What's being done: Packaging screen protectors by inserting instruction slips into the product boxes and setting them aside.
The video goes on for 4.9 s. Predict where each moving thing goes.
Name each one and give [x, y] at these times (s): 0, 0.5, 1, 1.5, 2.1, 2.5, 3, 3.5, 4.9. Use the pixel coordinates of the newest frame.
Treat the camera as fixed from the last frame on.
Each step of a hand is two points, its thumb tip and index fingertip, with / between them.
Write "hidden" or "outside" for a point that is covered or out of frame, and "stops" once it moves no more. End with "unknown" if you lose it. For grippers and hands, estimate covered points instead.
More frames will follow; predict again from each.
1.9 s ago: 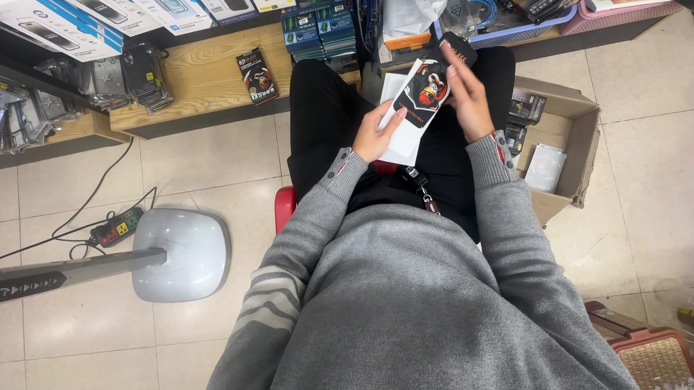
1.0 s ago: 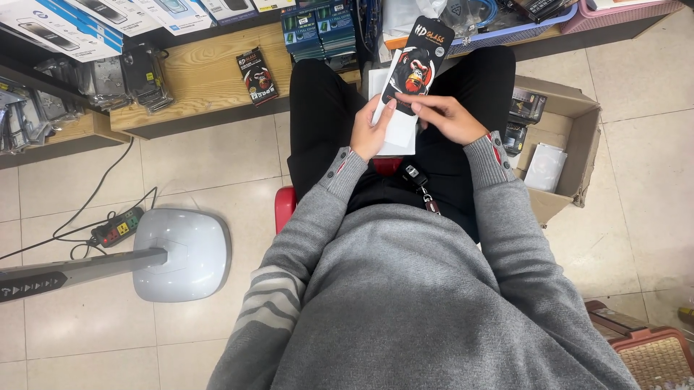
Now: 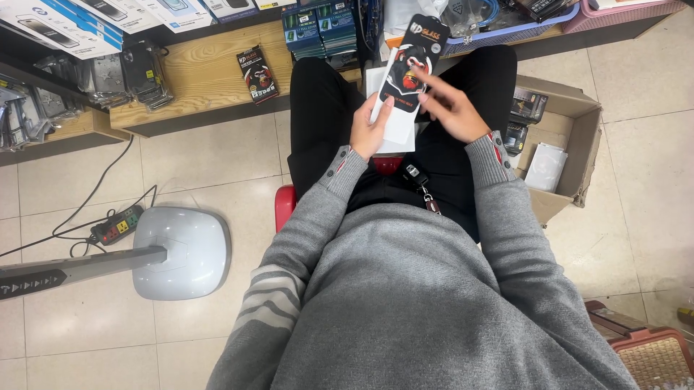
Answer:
HD Glass screen protector with red gorilla print: [413, 64] [409, 61] [432, 77] [415, 65] [432, 78] [435, 81] [430, 72] [441, 86] [434, 84]
white paper sleeve: [395, 119] [392, 117] [403, 130] [396, 121] [403, 130] stops
stack of white paper sleeves: [374, 81] [370, 82] [390, 86] [376, 82] [390, 86] [392, 87] [387, 84] [399, 88] [394, 87]
left hand: [391, 100]/[396, 96] [391, 96]/[390, 88] [404, 110]/[410, 103] [393, 102]/[398, 97] [403, 110]/[409, 101] [406, 111]/[412, 104] [403, 105]/[407, 99] [410, 116]/[417, 109] [407, 113]/[413, 105]
right hand: [420, 98]/[413, 69] [414, 109]/[400, 97] [457, 65]/[469, 33] [410, 117]/[400, 85] [447, 73]/[446, 48] [437, 79]/[444, 45] [409, 114]/[399, 94] [458, 65]/[468, 33] [450, 70]/[461, 36]

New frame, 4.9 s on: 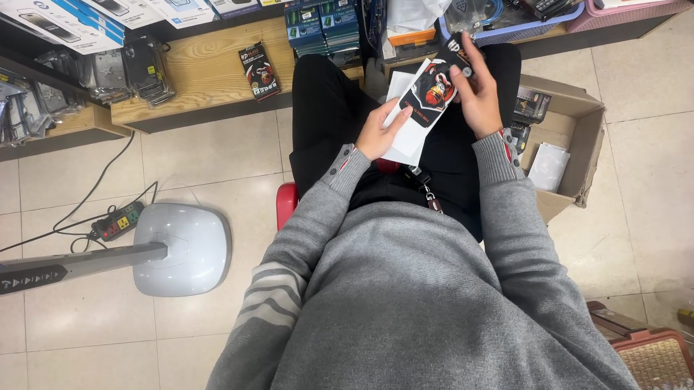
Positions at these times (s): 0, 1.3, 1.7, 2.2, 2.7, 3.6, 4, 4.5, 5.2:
HD Glass screen protector with red gorilla print: [437, 82] [435, 76] [415, 61] [417, 59] [434, 72] [412, 55] [427, 67] [433, 75] [430, 70]
white paper sleeve: [408, 131] [406, 129] [397, 118] [398, 117] [405, 126] [396, 117] [402, 124] stops
stack of white paper sleeves: [397, 86] [393, 84] [375, 80] [375, 79] [391, 82] [373, 79] [385, 82] stops
left hand: [409, 111]/[416, 104] [406, 109]/[413, 102] [392, 98]/[398, 95] [399, 95]/[397, 87] [404, 107]/[410, 99] [395, 93]/[395, 87] [400, 103]/[405, 98] [404, 107]/[410, 101] [406, 104]/[409, 96]
right hand: [454, 68]/[465, 34] [457, 66]/[471, 33] [417, 111]/[406, 84] [422, 97]/[411, 83] [456, 66]/[475, 30] [416, 110]/[404, 101] [453, 70]/[450, 45] [432, 86]/[437, 49] [421, 95]/[413, 78]

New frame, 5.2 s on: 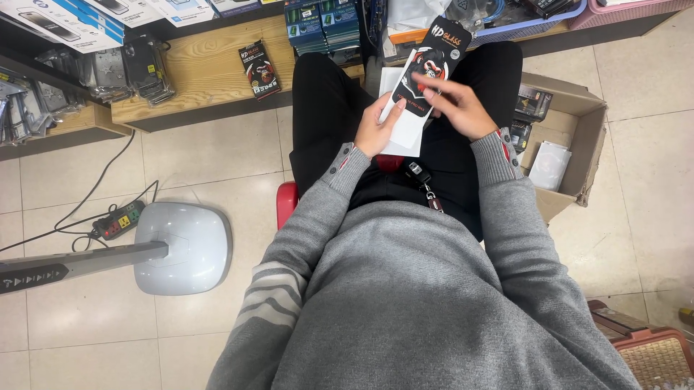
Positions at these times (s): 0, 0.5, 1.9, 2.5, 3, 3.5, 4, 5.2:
HD Glass screen protector with red gorilla print: [432, 67] [440, 72] [461, 54] [443, 69] [440, 72] [432, 74] [427, 76] hidden
white paper sleeve: [404, 125] [407, 128] [413, 130] [410, 132] [410, 131] [408, 131] [407, 130] [503, 71]
stack of white paper sleeves: [389, 81] [395, 81] [395, 83] [396, 83] [395, 83] [392, 83] [390, 82] [399, 109]
left hand: [407, 102]/[410, 94] [409, 108]/[414, 100] [405, 105]/[412, 108] [405, 105]/[413, 108] [404, 104]/[412, 107] [403, 104]/[410, 107] [401, 102]/[408, 107] [394, 95]/[410, 102]
right hand: [422, 93]/[414, 76] [442, 76]/[441, 67] [466, 60]/[466, 55] [441, 79]/[440, 72] [441, 80]/[458, 43] [435, 86]/[443, 53] [434, 90]/[436, 61] [540, 69]/[545, 57]

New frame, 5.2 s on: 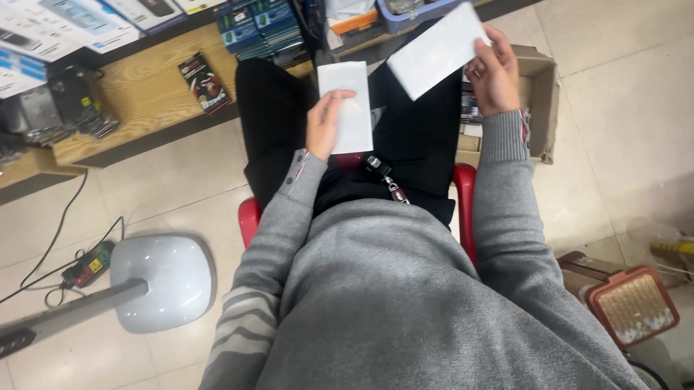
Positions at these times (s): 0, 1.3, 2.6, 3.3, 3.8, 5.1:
white paper sleeve: [438, 51] [514, 132] stops
white paper sleeve: [345, 106] [348, 110] [364, 105] [366, 107] [365, 108] [366, 101]
stack of white paper sleeves: [345, 106] [348, 110] [337, 83] stops
left hand: [337, 93]/[355, 97] [342, 104]/[354, 94] [360, 112]/[360, 96] [363, 114]/[364, 99] [364, 115]/[365, 102] [360, 112]/[360, 98]
right hand: [476, 43]/[479, 29] [492, 150]/[492, 150] [388, 58]/[382, 67] [380, 70]/[379, 72] [382, 66]/[388, 58] [390, 58]/[384, 58]

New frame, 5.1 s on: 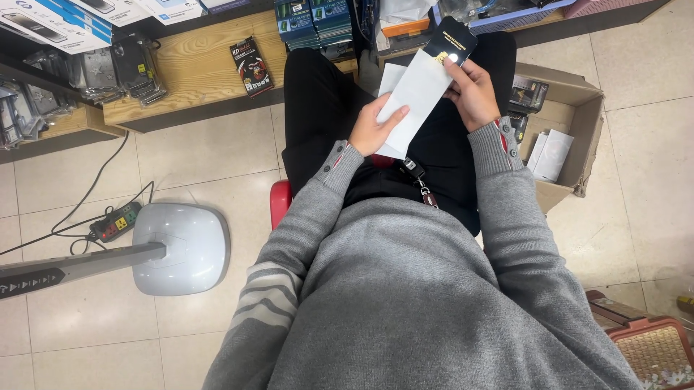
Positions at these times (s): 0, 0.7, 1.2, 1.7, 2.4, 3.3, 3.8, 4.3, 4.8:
white paper sleeve: [414, 101] [403, 95] [398, 119] [393, 114] [395, 115] [393, 116] [401, 124] stops
black screen protector with gold print: [449, 46] [488, 38] [432, 69] [419, 57] [420, 54] [418, 57] [438, 75] [419, 57] [432, 67]
stack of white paper sleeves: [390, 78] [377, 80] [384, 78] [371, 73] [373, 74] [373, 76] [392, 81] [373, 76] [385, 78]
left hand: [406, 110]/[408, 97] [392, 101]/[395, 94] [398, 100]/[403, 96] [388, 93]/[395, 90] [390, 94]/[397, 90] [392, 91]/[397, 91] [402, 106]/[409, 99] [389, 96]/[396, 96] [397, 101]/[404, 93]
right hand: [446, 61]/[439, 60] [509, 41]/[497, 37] [447, 59]/[441, 50] [418, 82]/[421, 45] [430, 70]/[419, 52] [396, 109]/[386, 86] [456, 53]/[462, 22] [404, 106]/[392, 75] [442, 61]/[442, 33]

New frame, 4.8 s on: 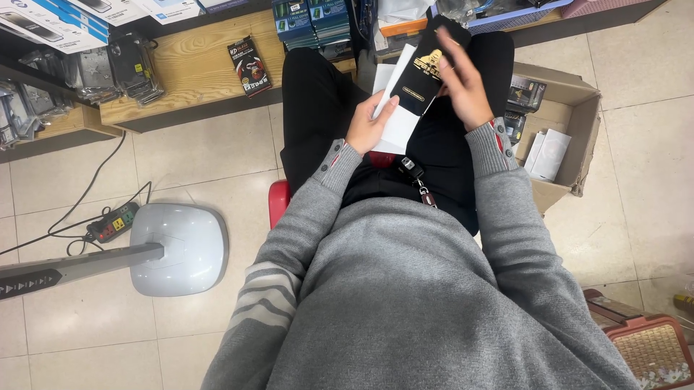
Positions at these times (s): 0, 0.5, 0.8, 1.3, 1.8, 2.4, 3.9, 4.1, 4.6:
black screen protector with gold print: [430, 66] [417, 58] [407, 50] [427, 60] [414, 54] [415, 53] [437, 68] [435, 66] [428, 73]
stack of white paper sleeves: [383, 77] [371, 75] [363, 75] [378, 76] [368, 74] [369, 75] [389, 77] [389, 76] [377, 74]
left hand: [396, 100]/[402, 92] [386, 94]/[394, 89] [380, 90]/[387, 88] [392, 98]/[398, 91] [384, 91]/[392, 88] [385, 93]/[393, 90] [400, 103]/[407, 97] [402, 105]/[409, 94] [387, 93]/[398, 93]
right hand: [440, 59]/[440, 32] [411, 93]/[408, 54] [403, 119]/[386, 94] [443, 58]/[447, 27] [418, 86]/[415, 51] [420, 83]/[408, 66] [449, 53]/[493, 15] [433, 68]/[431, 55] [425, 78]/[423, 66]

